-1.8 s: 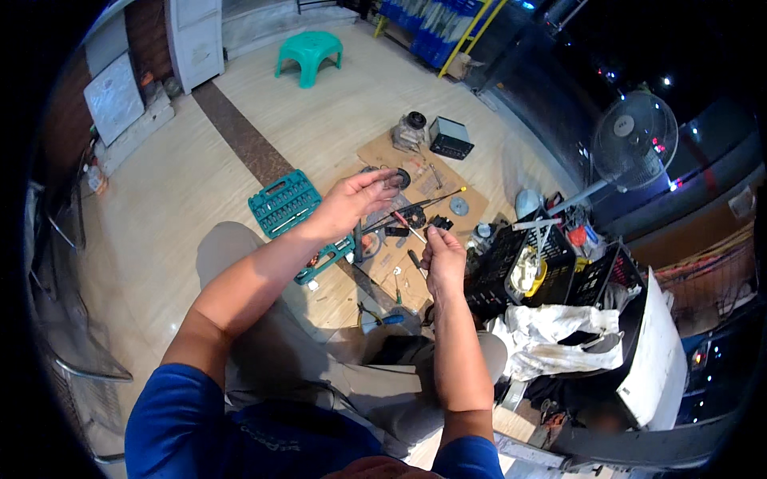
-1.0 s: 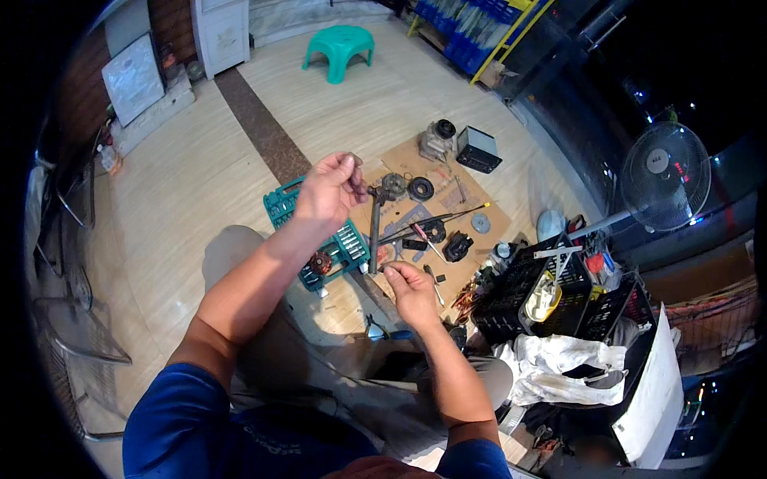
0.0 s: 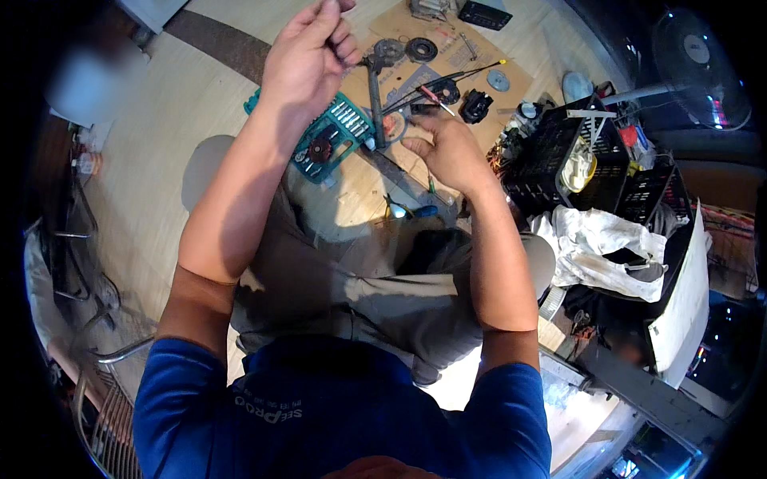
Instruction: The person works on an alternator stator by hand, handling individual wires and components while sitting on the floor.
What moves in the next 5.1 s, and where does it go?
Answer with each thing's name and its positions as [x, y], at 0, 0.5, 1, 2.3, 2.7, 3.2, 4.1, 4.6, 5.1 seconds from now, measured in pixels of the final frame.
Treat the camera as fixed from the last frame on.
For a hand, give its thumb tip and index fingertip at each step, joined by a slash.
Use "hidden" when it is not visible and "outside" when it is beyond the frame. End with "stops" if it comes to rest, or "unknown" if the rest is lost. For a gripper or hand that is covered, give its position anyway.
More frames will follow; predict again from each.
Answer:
thin copper wire: [339, 17] [372, 64] [414, 66] [403, 68] [384, 78] [403, 95] [405, 87] [378, 81] [414, 119]
left hand: [332, 5]/[353, 8] outside/[359, 4] [405, 44]/[423, 50] [391, 46]/[406, 49] [387, 36]/[389, 39] [394, 98]/[394, 108] [397, 90]/[401, 90] [378, 51]/[397, 54] [415, 124]/[407, 136]
right hand: [407, 139]/[412, 124] [392, 99]/[388, 102] [419, 95]/[414, 97] [405, 104]/[400, 105] [391, 113]/[385, 113] [410, 104]/[413, 105] [418, 99]/[416, 106] [382, 122]/[375, 130] [424, 116]/[427, 117]

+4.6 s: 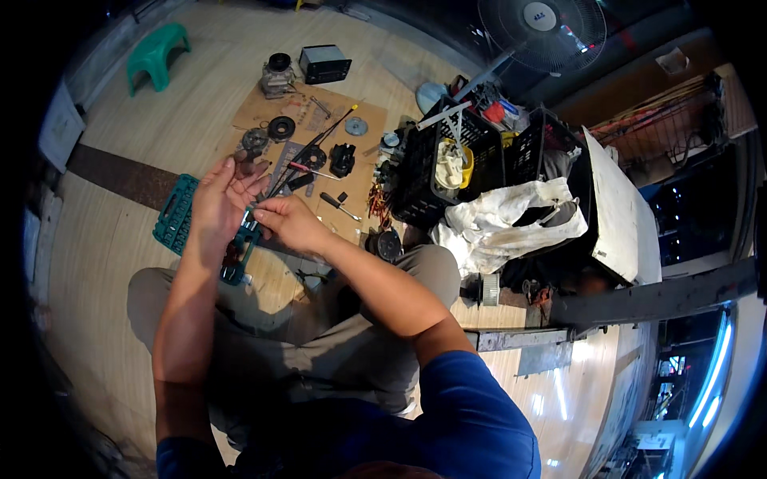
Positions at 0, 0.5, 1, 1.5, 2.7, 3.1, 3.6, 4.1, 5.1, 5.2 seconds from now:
thin copper wire: [241, 183] [279, 201] [252, 178] [252, 180] [281, 202] [256, 188] [257, 177] [249, 178] [262, 186] [258, 182]
left hand: [231, 159]/[246, 155] [280, 206]/[279, 218] [240, 168]/[253, 163] [249, 169]/[260, 172] [280, 208]/[284, 215] [251, 179]/[262, 181] [250, 168]/[263, 157] [243, 165]/[256, 156] [257, 181]/[267, 185] [253, 175]/[264, 174]
right hand: [256, 215]/[255, 223] [285, 196]/[289, 195] [267, 199]/[267, 201] [266, 217]/[265, 212] [284, 196]/[296, 195] [267, 205]/[262, 202] [264, 204]/[260, 213] [258, 215]/[258, 225] [276, 191]/[278, 197] [272, 196]/[273, 202]

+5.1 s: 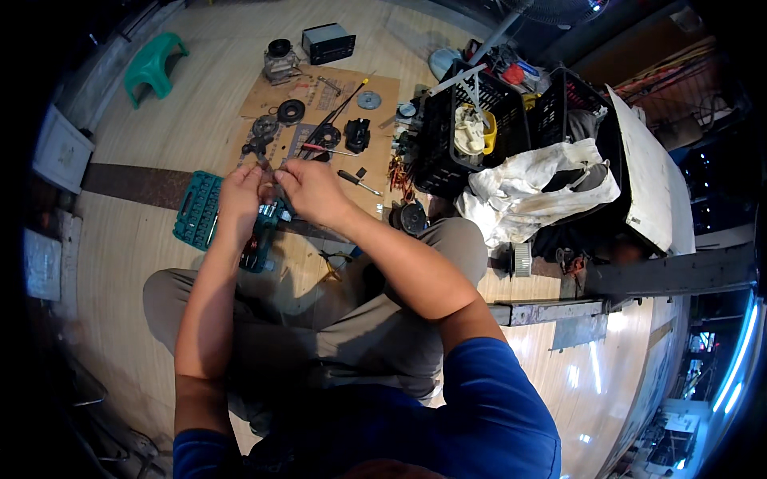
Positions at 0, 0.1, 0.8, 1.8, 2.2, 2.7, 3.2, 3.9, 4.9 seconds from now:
thin copper wire: [265, 172] [260, 169] [284, 191] [272, 171] [281, 179] [221, 162] [245, 177] [219, 168] [250, 155]
left hand: [260, 168]/[271, 170] [254, 163]/[266, 159] [284, 195]/[285, 204] [256, 166]/[274, 162] [277, 182]/[279, 189] [203, 154]/[220, 143] [242, 177]/[246, 185] [210, 156]/[223, 162] [205, 128]/[200, 139]
right hand: [278, 175]/[282, 181] [274, 181]/[277, 187] [293, 187]/[296, 184] [290, 190]/[296, 190] [289, 178]/[296, 179] [248, 201]/[249, 195] [257, 188]/[262, 181] [239, 196]/[238, 182] [522, 236]/[517, 234]

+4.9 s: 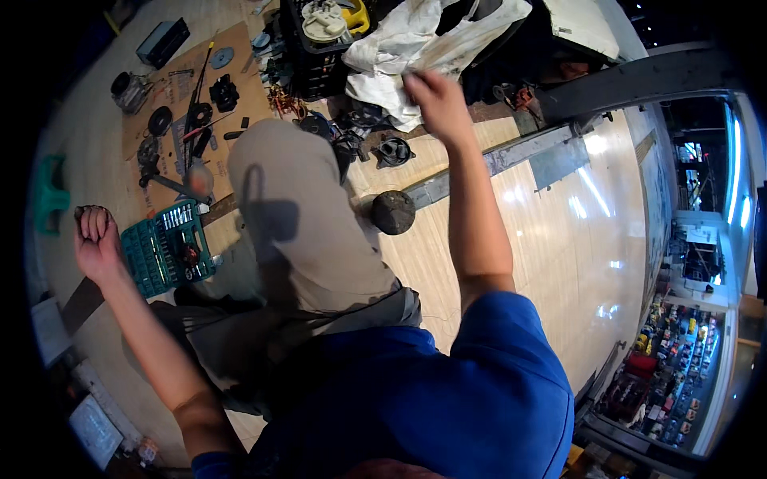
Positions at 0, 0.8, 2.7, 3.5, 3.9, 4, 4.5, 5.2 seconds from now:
thin copper wire: [92, 211] [102, 215] [61, 273] [88, 244] [134, 221] [139, 212] [118, 210] [129, 230]
left hand: [78, 213]/[80, 224] [88, 214]/[91, 214] [59, 268]/[63, 275] [73, 250]/[79, 247] [138, 222]/[146, 227] [142, 216]/[148, 220] [104, 212]/[112, 197] [126, 237]/[134, 240]
right hand: [408, 83]/[405, 84] [397, 176]/[401, 180] [528, 175]/[521, 163] [137, 241]/[141, 240] [146, 218]/[155, 211] [151, 215]/[157, 206] [136, 230]/[137, 236] [132, 234]/[143, 235]

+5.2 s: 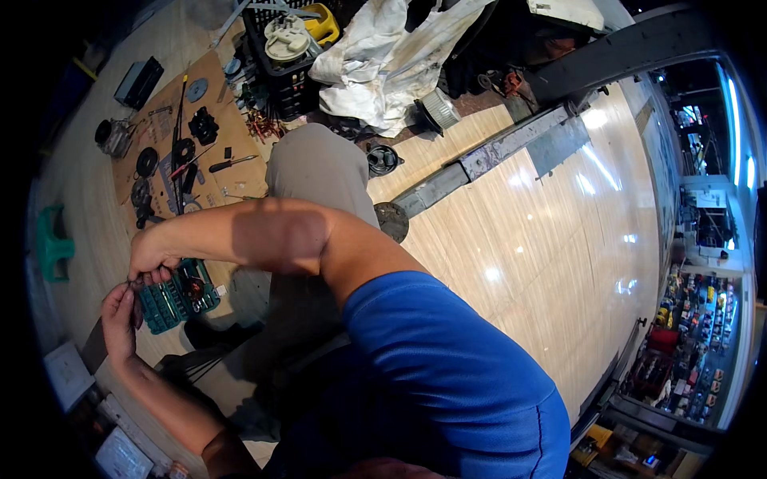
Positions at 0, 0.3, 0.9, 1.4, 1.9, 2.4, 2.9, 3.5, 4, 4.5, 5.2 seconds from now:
thin copper wire: [128, 284] [117, 273] [111, 295] [120, 271] [97, 292] [136, 277] [108, 284] [88, 306] [129, 283] [105, 289] [131, 285]
left hand: [127, 290]/[135, 291] [120, 271]/[126, 265] [104, 297]/[112, 293] [121, 272]/[126, 264] [85, 301]/[87, 288] [138, 278]/[144, 278] [97, 284]/[98, 263] [78, 316]/[80, 310] [130, 288]/[138, 287] [92, 295]/[92, 274] [138, 289]/[144, 290]
right hand: [132, 287]/[142, 286] [124, 275]/[134, 280] [135, 291]/[145, 292] [127, 275]/[135, 279] [135, 294]/[146, 294] [138, 274]/[149, 276] [129, 293]/[132, 294] [123, 303]/[133, 301] [136, 283]/[145, 282] [127, 302]/[134, 302] [136, 286]/[144, 287]

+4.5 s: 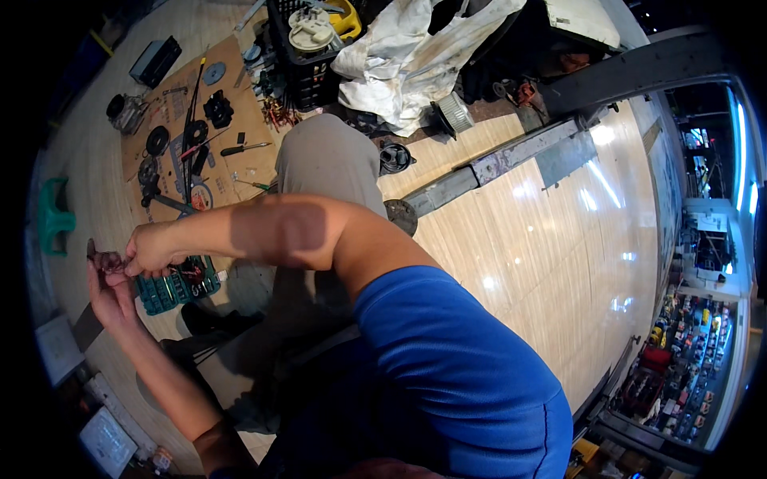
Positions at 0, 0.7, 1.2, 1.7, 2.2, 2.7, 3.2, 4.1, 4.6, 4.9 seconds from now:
thin copper wire: [104, 262] [131, 261] [102, 266] [115, 274] [113, 248] [120, 271] [114, 246] [151, 246] [121, 248] [113, 255]
left hand: [90, 268]/[92, 246] [138, 266]/[145, 267] [90, 266]/[93, 247] [109, 277]/[119, 275] [110, 251]/[117, 239] [117, 269]/[126, 269] [108, 249]/[113, 232] [148, 252]/[159, 255] [111, 245]/[120, 228] [101, 259]/[105, 240]
right hand: [126, 278]/[134, 278] [137, 262]/[144, 264] [123, 269]/[133, 273] [136, 268]/[138, 259] [129, 265]/[135, 264] [137, 258]/[141, 251] [130, 265]/[135, 269] [154, 240]/[165, 237] [136, 256]/[142, 263] [147, 266]/[156, 268]

